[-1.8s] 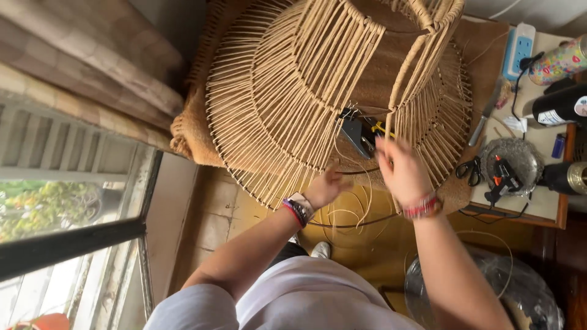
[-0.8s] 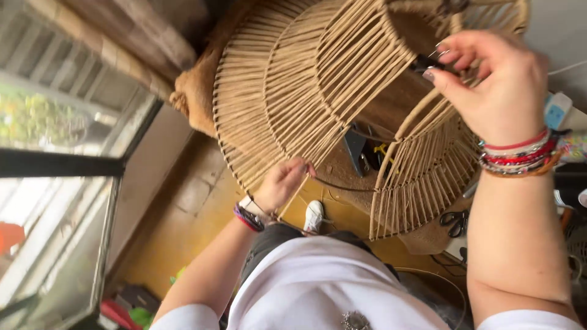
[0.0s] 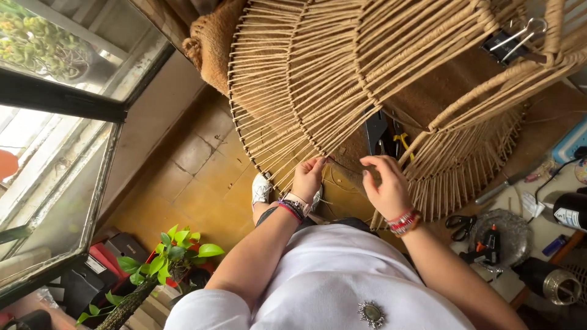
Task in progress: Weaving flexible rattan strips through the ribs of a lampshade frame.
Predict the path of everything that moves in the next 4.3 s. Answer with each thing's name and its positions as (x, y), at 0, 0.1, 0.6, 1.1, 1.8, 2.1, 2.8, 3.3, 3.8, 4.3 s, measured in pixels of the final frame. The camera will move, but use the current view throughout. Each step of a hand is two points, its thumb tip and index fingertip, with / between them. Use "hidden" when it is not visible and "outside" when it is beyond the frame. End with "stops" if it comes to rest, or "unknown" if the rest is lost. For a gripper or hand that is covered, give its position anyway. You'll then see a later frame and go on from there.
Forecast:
long thin tan rattan strip: (323, 168) (324, 170) (324, 188) (316, 178) (328, 201) (313, 218) (312, 219) (318, 215) stops
left hand: (325, 159)/(330, 162) (325, 156)/(330, 162) (337, 159)/(332, 165) (318, 166)/(321, 182) (336, 164)/(340, 171) (307, 181)/(320, 181) (296, 216)/(282, 214) (297, 225)/(282, 223) (302, 233)/(289, 231) (297, 227)/(280, 225)
right hand: (368, 171)/(362, 160) (359, 169)/(355, 161) (328, 153)/(327, 158) (323, 158)/(331, 164) (344, 135)/(340, 138) (331, 220)/(322, 222) (336, 187)/(329, 185) (309, 215)/(301, 224) (309, 218)/(301, 218) (304, 224)/(298, 223)

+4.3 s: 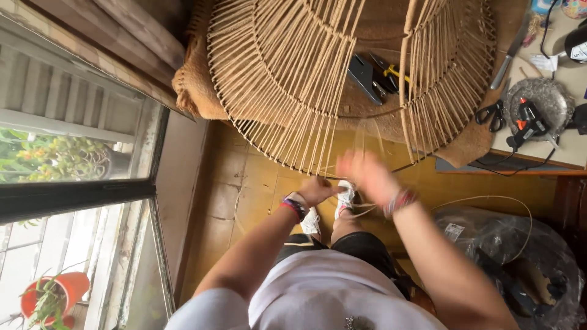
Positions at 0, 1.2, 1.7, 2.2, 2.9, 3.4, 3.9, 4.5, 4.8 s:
long thin tan rattan strip: (358, 165) (344, 181) (343, 179) (359, 172) (351, 178) (337, 182) (337, 184) (349, 177) (343, 192)
left hand: (345, 186)/(330, 195) (338, 183)/(339, 183) (335, 186)/(327, 191) (336, 185)/(330, 187) (344, 184)/(345, 190) (342, 174)/(337, 194) (338, 174)/(335, 191) (342, 180)/(336, 188) (339, 174)/(336, 178)
right hand: (349, 178)/(344, 180) (366, 157)/(351, 169) (365, 170)/(354, 171) (360, 195)/(361, 210) (350, 193)/(344, 191) (354, 217)/(352, 218) (348, 212)/(348, 218) (344, 188)/(337, 186) (349, 178)/(348, 177)

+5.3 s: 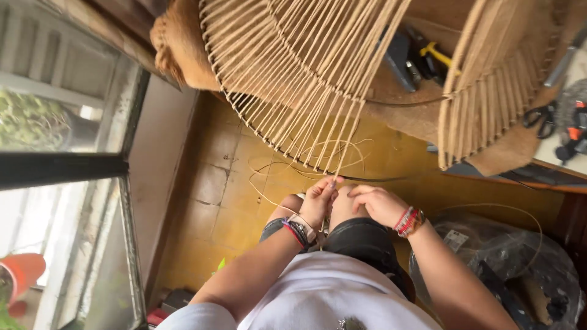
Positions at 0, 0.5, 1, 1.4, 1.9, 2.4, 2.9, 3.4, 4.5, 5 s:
long thin tan rattan strip: (334, 182) (333, 180) (335, 176) (363, 192) (332, 209) (335, 213) (334, 211) (348, 216) (338, 206) (348, 221)
left hand: (334, 183)/(342, 181) (331, 179)/(336, 179) (337, 160)/(339, 158) (334, 183)/(339, 180) (336, 197)/(332, 218) (338, 205)/(336, 223) (340, 207)/(330, 225) (343, 214)/(331, 213) (341, 208)/(342, 222) (345, 209)/(334, 220)
right hand: (367, 199)/(354, 214) (373, 185)/(369, 199) (341, 177)/(339, 184) (358, 217)/(349, 213) (350, 235)/(347, 239) (354, 238)/(354, 241) (345, 228)/(346, 209) (358, 212)/(352, 199) (356, 229)/(350, 230) (359, 226)/(344, 207)

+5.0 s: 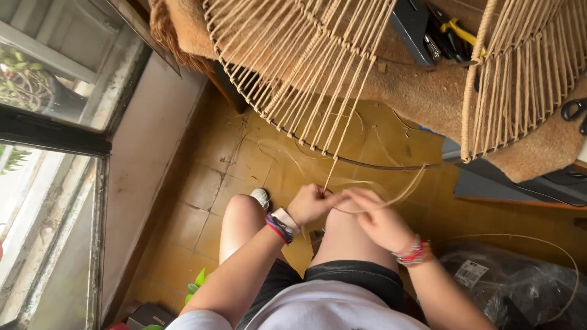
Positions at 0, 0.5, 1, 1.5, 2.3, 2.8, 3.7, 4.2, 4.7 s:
long thin tan rattan strip: (349, 209) (345, 218) (334, 186) (328, 201) (330, 196) (322, 192) (339, 135) (366, 57) (376, 52)
left hand: (345, 195)/(331, 210) (333, 199)/(318, 197) (331, 198)/(330, 191) (332, 191)/(325, 214) (329, 188)/(321, 206) (314, 186)/(322, 196) (337, 116)/(337, 129) (360, 58)/(364, 55) (384, 5)/(375, 22)
right hand: (361, 215)/(345, 190) (379, 201)/(362, 190) (352, 214)/(347, 217) (357, 225)/(354, 233) (350, 221)/(349, 225) (346, 211)/(337, 204) (337, 137)/(335, 140) (392, 24)/(381, 34) (402, 70)/(379, 66)

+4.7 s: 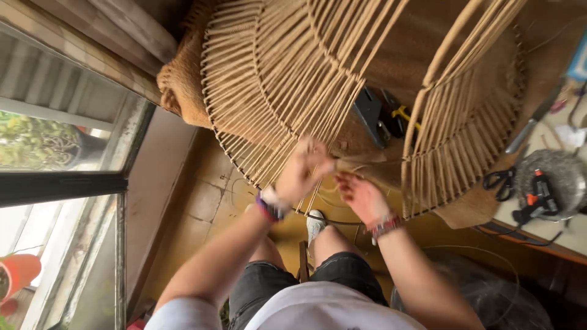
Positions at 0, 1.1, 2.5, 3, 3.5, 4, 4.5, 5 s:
long thin tan rattan strip: (337, 171) (326, 234) (326, 226) (340, 229) (345, 221) (345, 209) (355, 211) (333, 217)
left hand: (335, 164)/(331, 167) (327, 213)/(333, 222) (329, 212)/(330, 214) (328, 229)/(317, 224) (328, 237)/(318, 222) (321, 236)/(308, 214) (318, 231)/(308, 210) (319, 227)/(316, 212)
right hand: (360, 171)/(344, 167) (331, 265)/(331, 271) (329, 256)/(327, 263) (336, 243)/(331, 240) (346, 231)/(332, 234) (346, 224)/(334, 222) (359, 207)/(351, 201) (350, 232)/(342, 227)

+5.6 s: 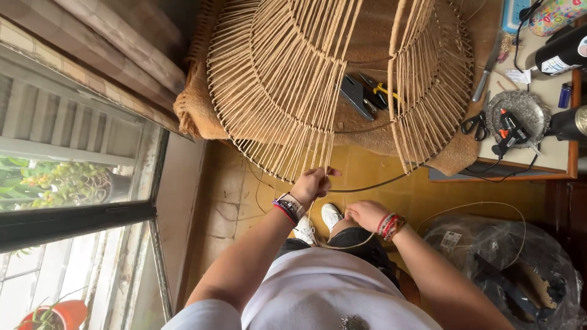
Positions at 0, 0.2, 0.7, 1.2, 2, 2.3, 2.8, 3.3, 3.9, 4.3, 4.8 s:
long thin tan rattan strip: (323, 215) (352, 193) (317, 174) (321, 167) (295, 176) (315, 174) (342, 155) (354, 42) (365, 95) (351, 130) (367, 134)
left hand: (328, 171)/(339, 172) (339, 191)/(326, 171) (322, 180)/(329, 155) (332, 169)/(330, 149) (342, 174)/(328, 152) (352, 148)/(351, 152) (360, 152)/(342, 139) (360, 20)/(354, 28) (346, 108)/(344, 123) (342, 127)/(343, 131) (350, 151)/(338, 138)
right hand: (344, 208)/(344, 210) (370, 146)/(352, 141) (376, 139)/(371, 136) outside (473, 115)/(466, 118) (405, 120)/(400, 118) (336, 83)/(337, 87) (359, 22)/(357, 18) (376, 54)/(358, 68) (364, 156)/(367, 163) (372, 111)/(361, 123)

